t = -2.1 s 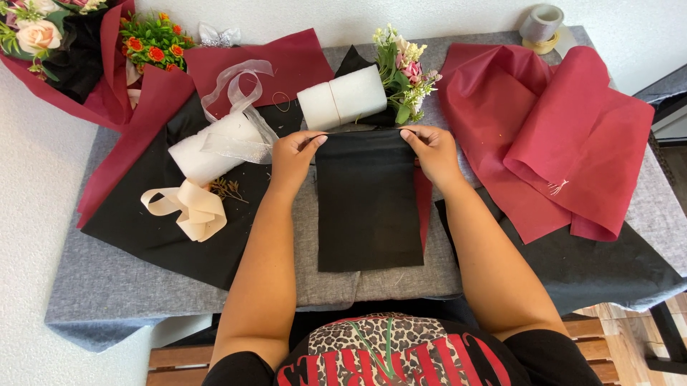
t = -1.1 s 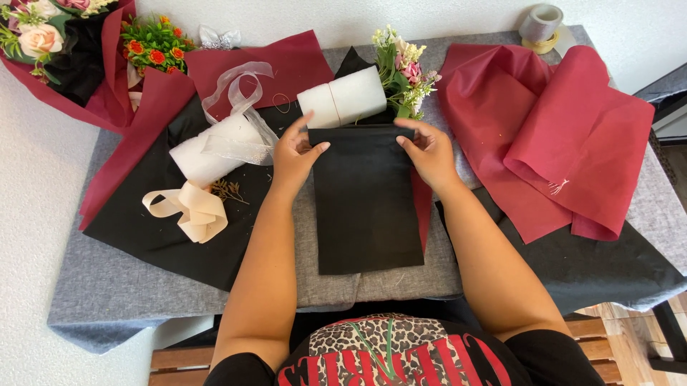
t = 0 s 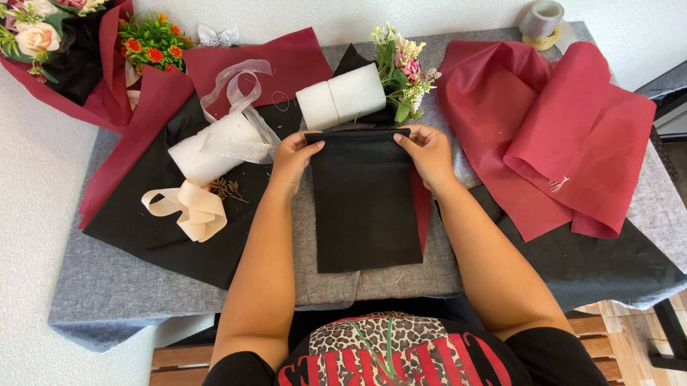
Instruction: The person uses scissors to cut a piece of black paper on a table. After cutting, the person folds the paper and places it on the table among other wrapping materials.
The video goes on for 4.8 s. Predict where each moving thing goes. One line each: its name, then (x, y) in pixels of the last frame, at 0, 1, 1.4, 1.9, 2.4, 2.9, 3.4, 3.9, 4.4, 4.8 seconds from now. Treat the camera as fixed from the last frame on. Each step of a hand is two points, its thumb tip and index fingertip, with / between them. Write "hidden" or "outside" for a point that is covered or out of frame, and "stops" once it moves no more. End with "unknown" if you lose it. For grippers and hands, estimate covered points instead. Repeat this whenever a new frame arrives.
left hand: (322, 145)/(320, 135) (327, 154)/(323, 139) (316, 127)/(318, 125) (325, 143)/(320, 115) (307, 126)/(323, 124) (317, 138)/(314, 130) (320, 138)/(327, 128) (324, 140)/(331, 131) (320, 142)/(328, 130) (319, 143)/(328, 132)
right hand: (398, 138)/(399, 132) (394, 139)/(395, 130) (391, 146)/(392, 135) (396, 137)/(395, 116) (397, 137)/(392, 139) (420, 131)/(397, 130) (395, 134)/(391, 126) (401, 131)/(393, 124) stops

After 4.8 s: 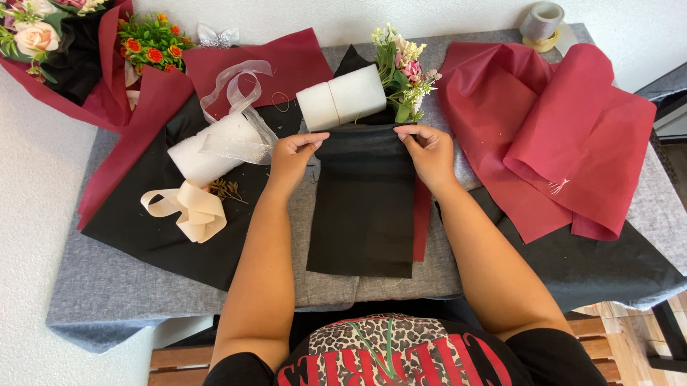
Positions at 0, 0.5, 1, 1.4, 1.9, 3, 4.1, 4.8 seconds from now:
right hand: (400, 132)/(396, 127) (402, 134)/(396, 122) (397, 148)/(398, 123) (396, 147)/(396, 126) (398, 142)/(393, 129) stops

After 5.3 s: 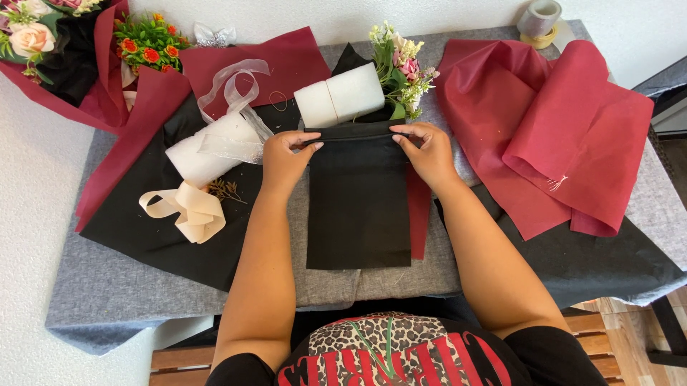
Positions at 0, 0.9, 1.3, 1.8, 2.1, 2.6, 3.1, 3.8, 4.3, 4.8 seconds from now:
left hand: (316, 145)/(317, 131) (317, 142)/(320, 136) (319, 140)/(316, 145) (321, 148)/(325, 134) (318, 147)/(325, 140) (316, 148)/(300, 120) (321, 149)/(325, 139) (316, 147)/(319, 139) (304, 126)/(323, 133) (318, 145)/(321, 130)

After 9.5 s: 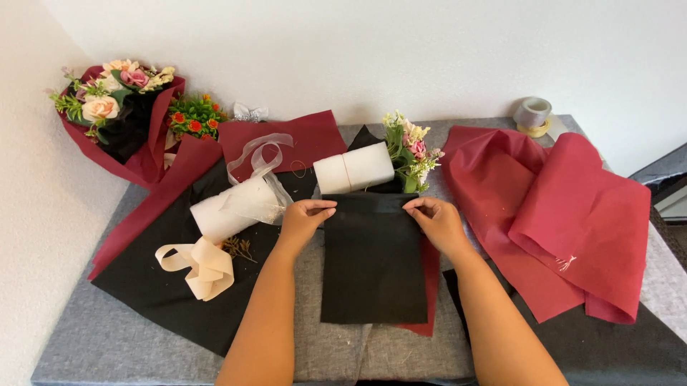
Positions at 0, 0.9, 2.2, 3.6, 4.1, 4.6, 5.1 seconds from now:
small black paper sheet: (374, 258) (368, 247) (371, 247) (374, 250) stops
left hand: (335, 210)/(335, 200) (336, 211)/(335, 199) (336, 208)/(328, 198) (336, 214)/(337, 203) (333, 213)/(335, 213) (330, 208)/(334, 214) (339, 216)/(340, 206)

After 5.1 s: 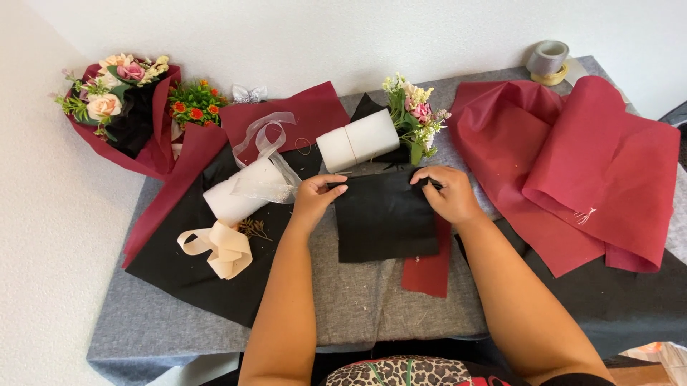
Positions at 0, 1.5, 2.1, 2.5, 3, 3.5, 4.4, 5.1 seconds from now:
small black paper sheet: (385, 214) (386, 209) (382, 206) (382, 205) (384, 205) (392, 203) (381, 198) (395, 206)
left hand: (345, 188)/(345, 178) (338, 186)/(349, 173) (346, 196)/(343, 173) (345, 192)/(346, 174) (343, 185)/(346, 178) (348, 205)/(342, 181) (397, 204)/(382, 193) (362, 189)/(359, 198)
right hand: (425, 177)/(413, 175) (419, 173)/(410, 169) (418, 182)/(413, 171) (417, 186)/(414, 172) (418, 178)/(413, 170) (419, 174)/(417, 165) (400, 194)/(395, 185) (420, 173)/(412, 174)

